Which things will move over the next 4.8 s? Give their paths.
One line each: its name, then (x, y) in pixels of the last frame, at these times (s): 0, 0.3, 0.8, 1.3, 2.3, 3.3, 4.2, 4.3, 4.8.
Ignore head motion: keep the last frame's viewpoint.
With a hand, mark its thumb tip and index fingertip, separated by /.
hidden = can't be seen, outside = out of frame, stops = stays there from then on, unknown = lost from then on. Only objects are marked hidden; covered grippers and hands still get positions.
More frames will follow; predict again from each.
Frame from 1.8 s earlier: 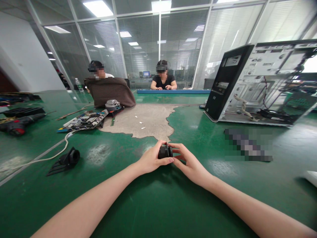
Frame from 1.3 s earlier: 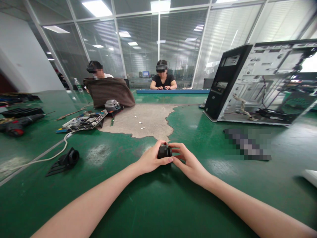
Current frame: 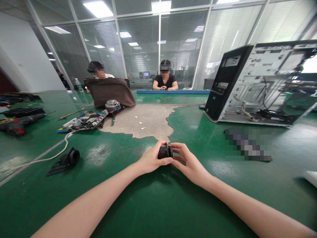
black cylindrical plastic housing: (164, 152) (165, 152) (162, 150) (166, 158) (166, 156) (164, 153) (162, 173) stops
black plastic ring nut: (171, 153) (171, 153) (174, 156) (172, 158) (171, 154) (171, 152) (169, 174) stops
left hand: (173, 160)/(169, 146) (173, 160)/(169, 145) (171, 156)/(168, 145) (173, 170)/(170, 148) (175, 166)/(170, 145) (176, 163)/(170, 145) (178, 190)/(168, 159) (178, 191)/(169, 158) (176, 181)/(168, 157)
right hand: (172, 160)/(171, 148) (173, 160)/(170, 151) (176, 161)/(173, 154) (173, 160)/(170, 152) (171, 156)/(170, 151) (172, 158)/(169, 149) (171, 177)/(168, 169) (171, 174)/(168, 169) (172, 181)/(168, 165)

